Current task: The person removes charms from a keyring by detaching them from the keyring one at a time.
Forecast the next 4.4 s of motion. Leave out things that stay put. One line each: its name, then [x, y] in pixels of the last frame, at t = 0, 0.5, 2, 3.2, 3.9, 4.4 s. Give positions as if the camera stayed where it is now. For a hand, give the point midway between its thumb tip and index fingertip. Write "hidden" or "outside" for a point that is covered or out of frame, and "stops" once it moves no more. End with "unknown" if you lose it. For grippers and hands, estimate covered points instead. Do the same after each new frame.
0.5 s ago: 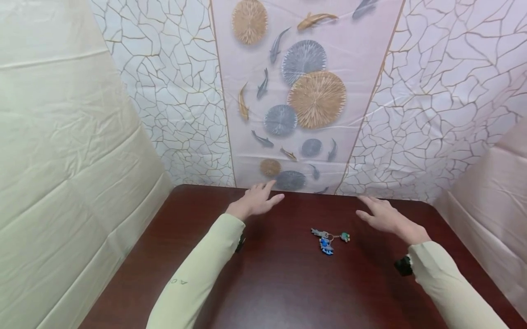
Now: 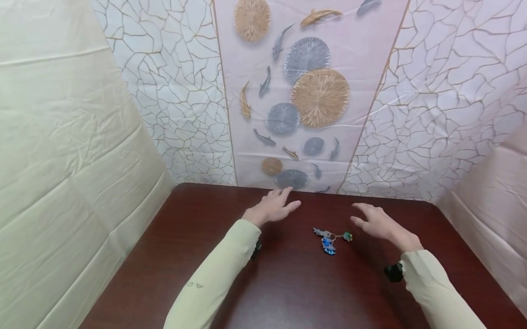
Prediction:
green dinosaur charm: [348, 237] [348, 237] [347, 237] [339, 242] [336, 236] [337, 234]
left hand: [301, 194] [315, 205] [336, 236] [334, 231] [332, 216] [333, 211]
right hand: [354, 210] [349, 219] [341, 237] [337, 231] [337, 224] [337, 221]

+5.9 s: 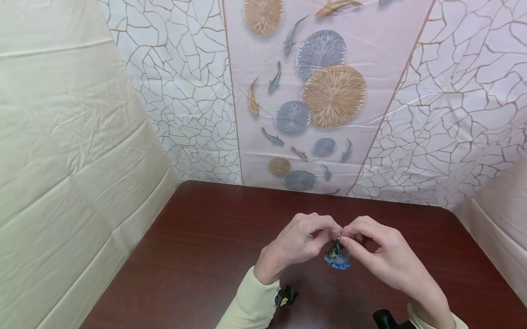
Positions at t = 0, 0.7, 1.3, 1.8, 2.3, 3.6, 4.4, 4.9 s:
keyring with key and blue charms: [337, 256] [339, 244] [330, 240] [329, 242] [328, 241] [332, 244] [327, 243] [328, 241]
green dinosaur charm: hidden [365, 233] hidden hidden [355, 226] stops
right hand: [345, 242] [350, 228] [341, 224] [343, 226] [341, 224] stops

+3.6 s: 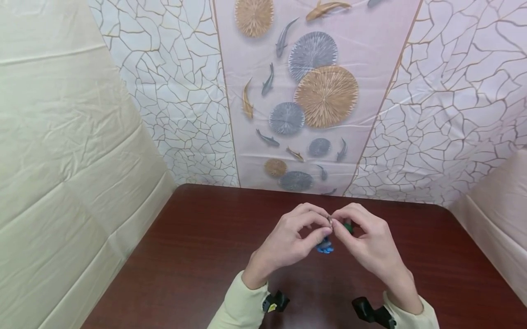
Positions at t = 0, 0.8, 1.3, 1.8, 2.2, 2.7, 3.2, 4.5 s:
keyring with key and blue charms: [326, 243] [320, 242] [322, 240] [323, 239] [323, 241] [324, 240] [324, 239] [317, 238]

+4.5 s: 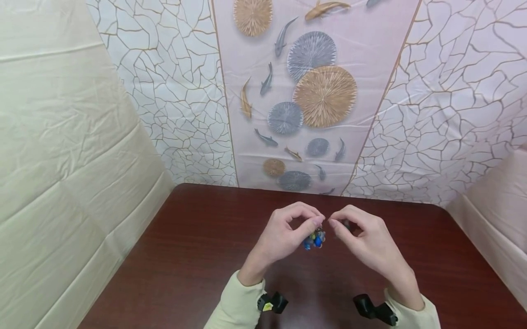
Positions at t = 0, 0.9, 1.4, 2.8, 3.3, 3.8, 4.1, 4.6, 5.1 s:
green dinosaur charm: [348, 225] [357, 240] [368, 245] [391, 268] stops
right hand: [335, 223] [354, 227] [365, 233] [388, 255] [392, 254] [393, 248] [382, 243] [366, 235] [353, 231]

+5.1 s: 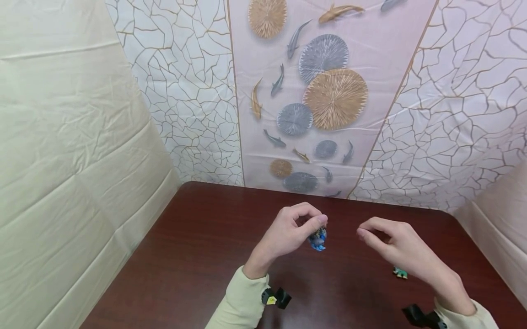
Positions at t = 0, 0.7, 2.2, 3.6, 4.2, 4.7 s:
left hand: [331, 223] [328, 221] [323, 214] [321, 220] [320, 218] [329, 226]
right hand: [362, 234] [332, 237] [321, 231] [323, 233] [326, 230] [334, 227]

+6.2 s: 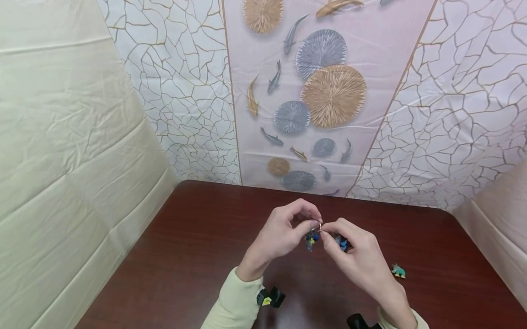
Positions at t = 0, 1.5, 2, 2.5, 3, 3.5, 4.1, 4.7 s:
keyring with key and blue charms: [315, 237] [321, 241] [319, 241] [321, 241] [319, 242] [319, 244] [317, 250] [320, 253]
left hand: [323, 220] [325, 224] [324, 224] [327, 225] [324, 224] [323, 225] [323, 231] [323, 234]
right hand: [326, 234] [328, 235] [327, 238] [328, 234] [327, 236] [326, 238] [324, 244] [329, 245]

